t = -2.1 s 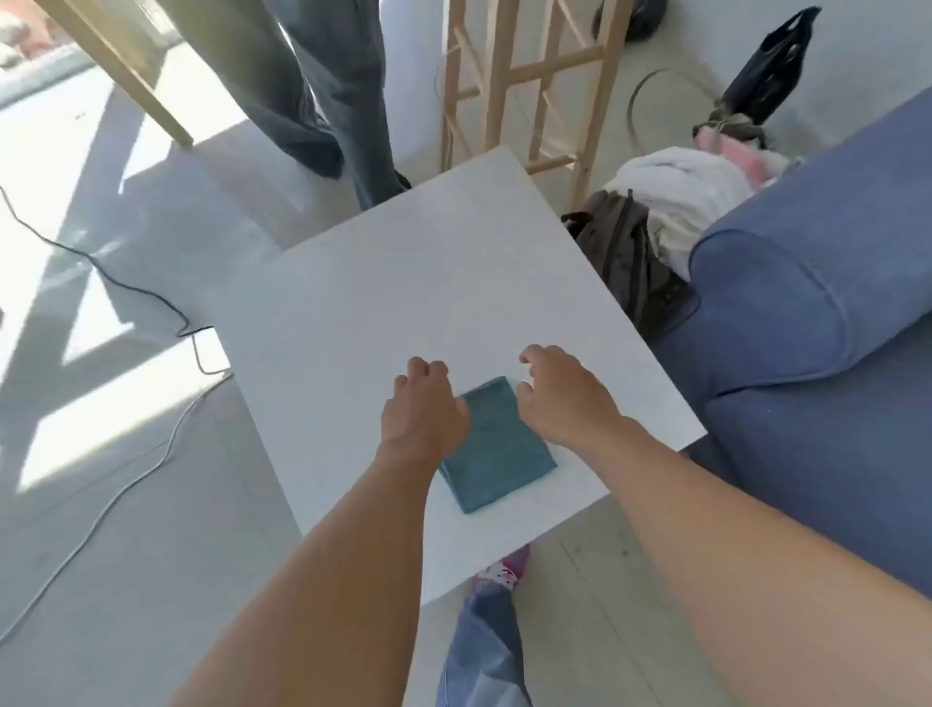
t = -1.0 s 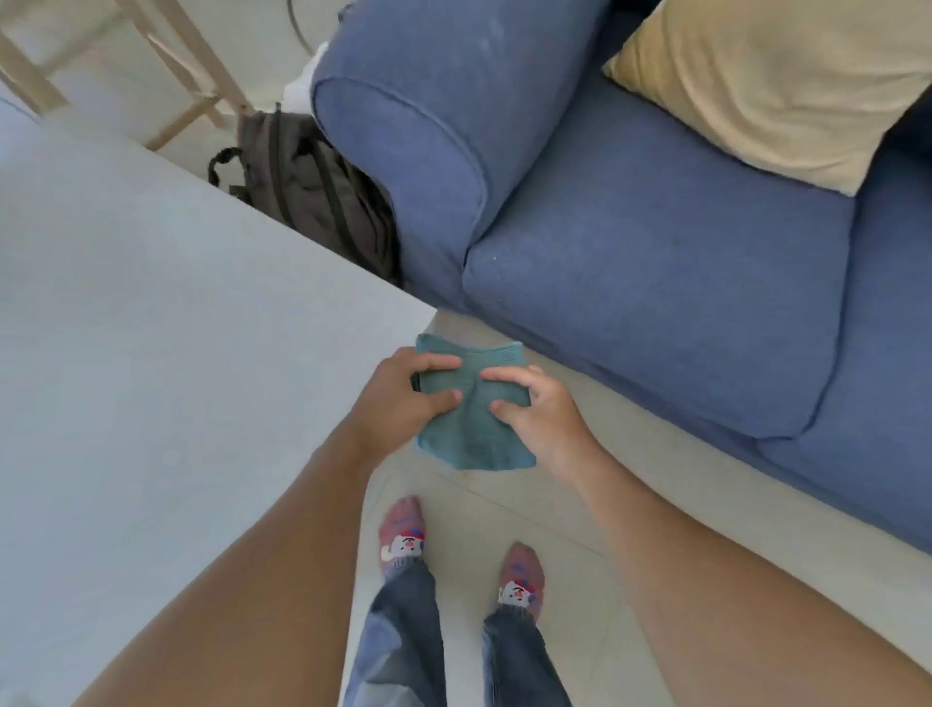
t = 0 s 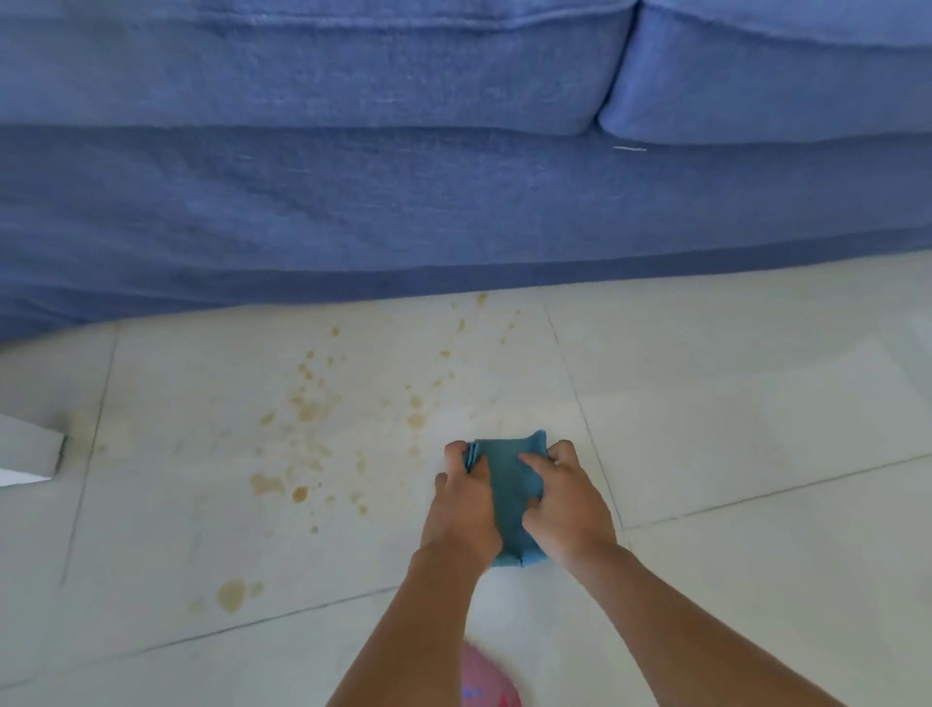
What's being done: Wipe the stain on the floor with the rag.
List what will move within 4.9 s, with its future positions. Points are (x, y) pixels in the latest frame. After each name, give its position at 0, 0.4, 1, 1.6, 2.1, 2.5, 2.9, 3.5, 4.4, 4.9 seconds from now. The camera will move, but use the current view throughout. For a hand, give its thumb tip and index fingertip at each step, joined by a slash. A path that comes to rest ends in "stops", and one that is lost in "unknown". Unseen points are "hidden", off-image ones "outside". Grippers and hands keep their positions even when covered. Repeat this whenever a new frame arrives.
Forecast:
teal folded rag: (508, 496) (505, 501) (591, 454) (636, 408) (568, 354) (581, 369) (535, 333) (491, 320) (480, 359) (492, 364)
left hand: (480, 520)/(482, 455) (466, 561)/(437, 509) (527, 541)/(494, 476) (556, 506)/(526, 452) (553, 505)/(526, 456) (526, 473)/(506, 434) (464, 435)/(438, 398) (423, 405)/(394, 370) (407, 432)/(385, 398) (406, 444)/(384, 405)
right hand: (539, 505)/(521, 453) (503, 530)/(503, 479) (567, 471)/(574, 420) (606, 420)/(631, 377) (543, 369)/(551, 322) (559, 384)/(568, 338) (513, 343)/(514, 300) (460, 333)/(460, 293) (452, 375)/(445, 326) (466, 378)/(457, 331)

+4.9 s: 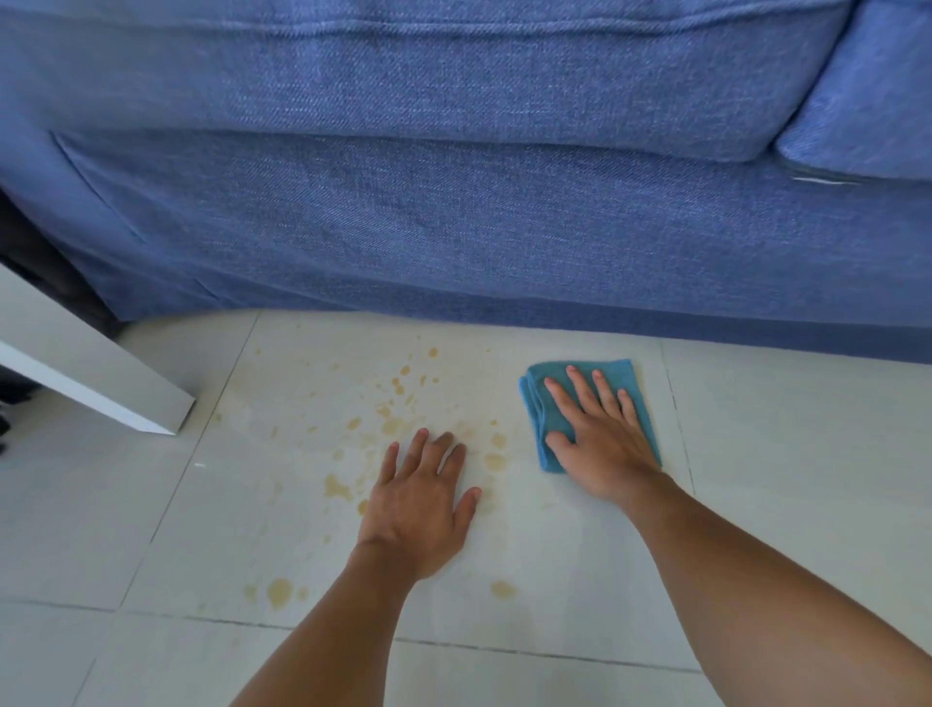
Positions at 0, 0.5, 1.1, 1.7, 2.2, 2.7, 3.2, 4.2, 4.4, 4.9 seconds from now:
teal folded rag: (588, 417) (585, 430) (607, 497) (600, 570) (573, 560) (534, 539) (540, 517) (482, 455) (471, 503) (483, 478)
left hand: (475, 485)/(461, 438) (462, 489)/(456, 438) (453, 550)/(431, 492) (460, 679)/(414, 576) (463, 676)/(413, 576) (473, 686)/(414, 578) (340, 639)/(270, 538) (282, 681)/(178, 572) stops
right hand: (556, 428)/(554, 375) (546, 432)/(554, 383) (566, 503)/(570, 446) (562, 594)/(553, 511) (524, 588)/(527, 508) (474, 560)/(498, 487) (484, 536)/(507, 469) (424, 477)/(440, 418) (427, 548)/(418, 477) (440, 493)/(440, 442)

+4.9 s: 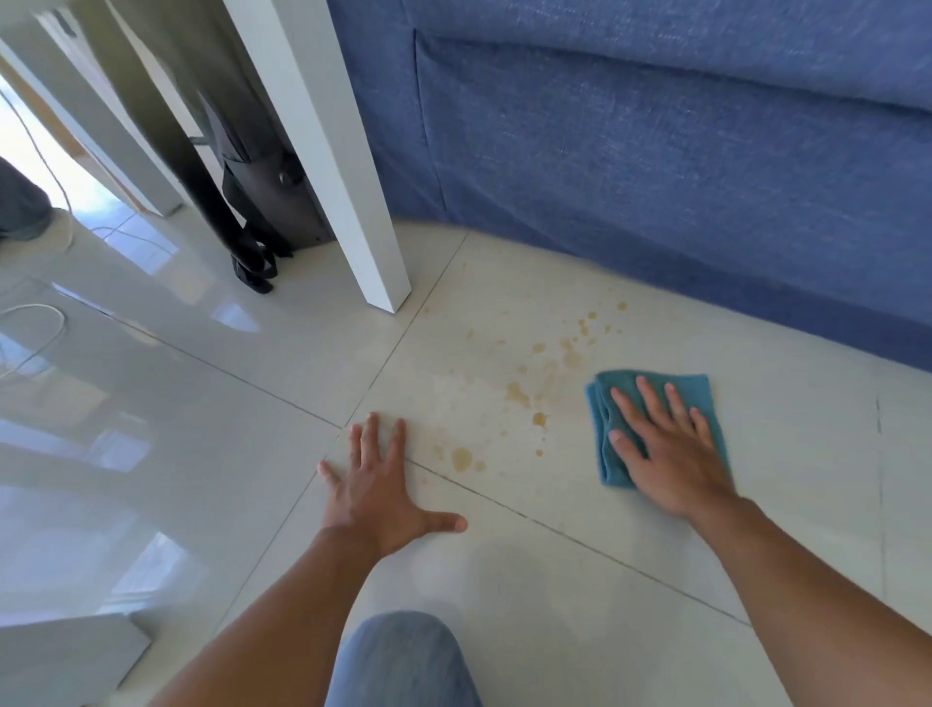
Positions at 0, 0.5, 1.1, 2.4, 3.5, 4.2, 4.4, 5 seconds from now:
teal folded rag: (658, 429) (620, 421) (627, 456) (604, 354) (490, 285) (583, 340) (600, 383) (583, 433)
left hand: (468, 520)/(393, 414) (468, 519)/(396, 415) (393, 414)/(402, 361) (411, 416)/(416, 351) (417, 410)/(416, 346) (418, 411)/(414, 348) (415, 424)/(404, 367) (411, 540)/(344, 426)
right hand: (615, 428)/(619, 386) (567, 427)/(561, 389) (582, 466)/(573, 417) (568, 348)/(570, 320) (459, 290)/(446, 260) (548, 343)/(543, 306) (565, 385)/(563, 344) (546, 430)/(527, 397)

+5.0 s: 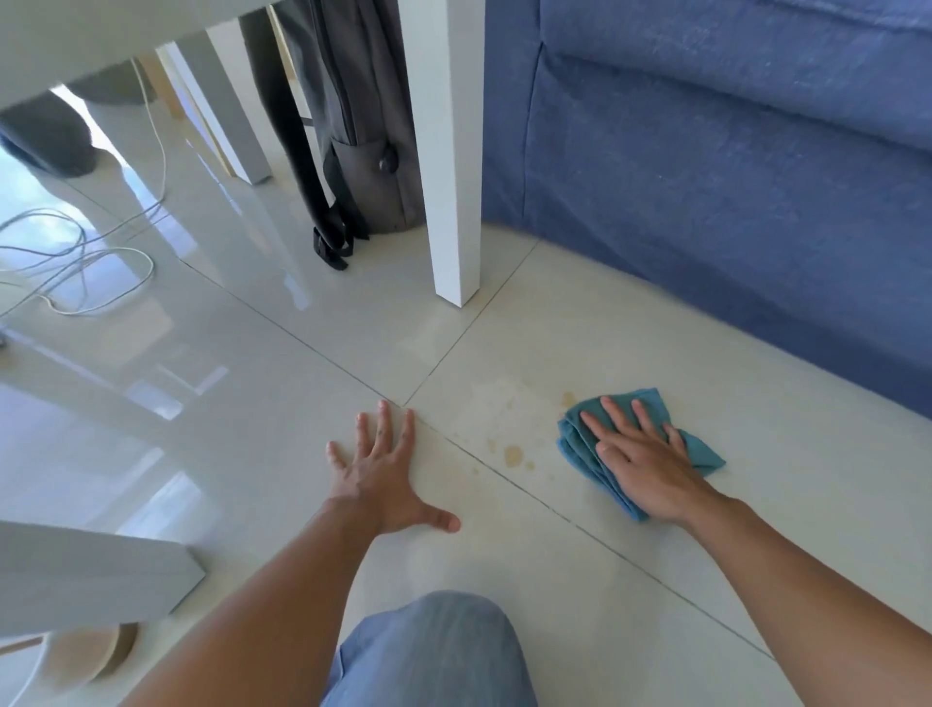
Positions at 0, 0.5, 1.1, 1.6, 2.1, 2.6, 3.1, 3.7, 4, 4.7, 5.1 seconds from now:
teal folded rag: (636, 450) (609, 413) (528, 395) (511, 409) (516, 427) (546, 413) (569, 428) (612, 525) (647, 504) (518, 504) (610, 468)
left hand: (460, 524)/(405, 406) (462, 527)/(404, 407) (454, 544)/(402, 409) (454, 545)/(404, 410) (456, 545)/(404, 409) (455, 547)/(406, 411) (457, 548)/(417, 410) (475, 554)/(482, 407) (442, 593)/(436, 433) (441, 587)/(420, 425) (439, 589)/(419, 425)
right hand: (600, 442)/(584, 407) (574, 413)/(563, 371) (497, 406)/(477, 368) (482, 425)/(459, 385) (504, 454)/(466, 422) (522, 432)/(494, 391) (539, 432)/(532, 385) (574, 544)/(571, 476) (608, 517)/(607, 456) (489, 535)/(467, 476) (574, 471)/(579, 419)

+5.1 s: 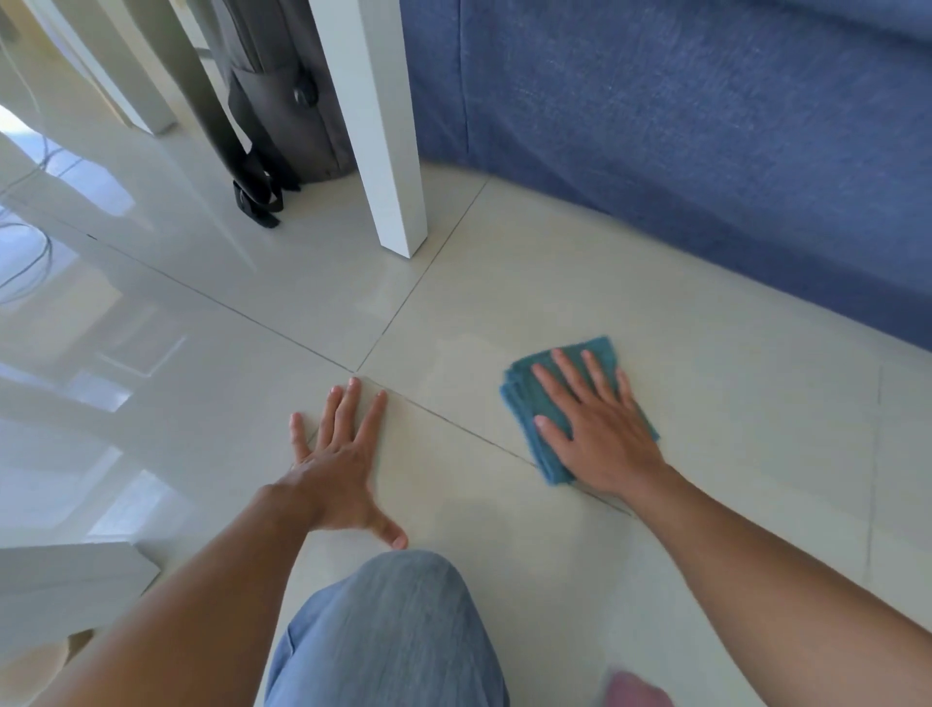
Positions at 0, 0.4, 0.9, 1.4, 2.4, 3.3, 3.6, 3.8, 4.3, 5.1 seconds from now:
teal folded rag: (577, 410) (624, 507) (706, 414) (606, 317) (589, 468) (648, 421) (629, 438) (613, 373) (475, 331) (669, 461)
left hand: (412, 551)/(376, 388) (436, 549)/(417, 393) (501, 456)/(479, 340) (500, 446)/(479, 331) (401, 538)/(364, 382) (447, 478)/(405, 367) (433, 493)/(410, 368) (429, 490)/(403, 361) (426, 487)/(402, 359) (435, 496)/(405, 365)
right hand: (541, 417)/(543, 364) (585, 526)/(577, 456) (670, 402)/(691, 358) (569, 315)/(580, 275) (557, 498)/(536, 437) (611, 416)/(621, 367) (590, 442)/(589, 385) (572, 372)/(581, 324) (447, 351)/(428, 306) (633, 467)/(640, 408)

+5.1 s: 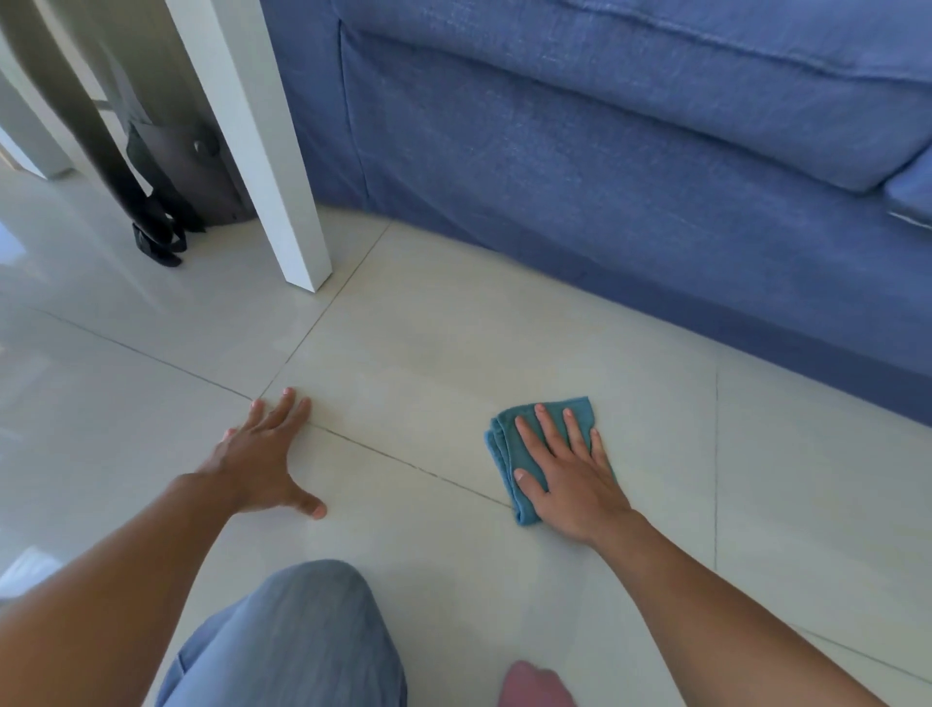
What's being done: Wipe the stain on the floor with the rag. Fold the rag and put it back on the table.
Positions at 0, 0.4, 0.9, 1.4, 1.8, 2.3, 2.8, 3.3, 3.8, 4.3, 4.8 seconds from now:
teal folded rag: (549, 458) (474, 468) (363, 445) (511, 389) (546, 403) (550, 406) (556, 409) (531, 376) (519, 419) (508, 395) (512, 414)
left hand: (333, 510)/(305, 388) (270, 562)/(243, 409) (278, 552)/(241, 400) (325, 503)/(275, 375) (416, 425)/(384, 362) (517, 379)/(495, 349) (539, 379)/(511, 357) (483, 401)/(495, 392) (490, 366)/(478, 349) (477, 350)/(473, 336) (494, 424)/(496, 360)
right hand: (518, 467)/(523, 414) (452, 501)/(423, 449) (336, 475)/(311, 429) (477, 388)/(485, 347) (539, 385)/(545, 353) (569, 383)/(608, 359) (560, 379)/(577, 368) (575, 405)/(574, 405) (559, 388)/(564, 377) (554, 367)/(556, 350) (543, 425)/(535, 379)

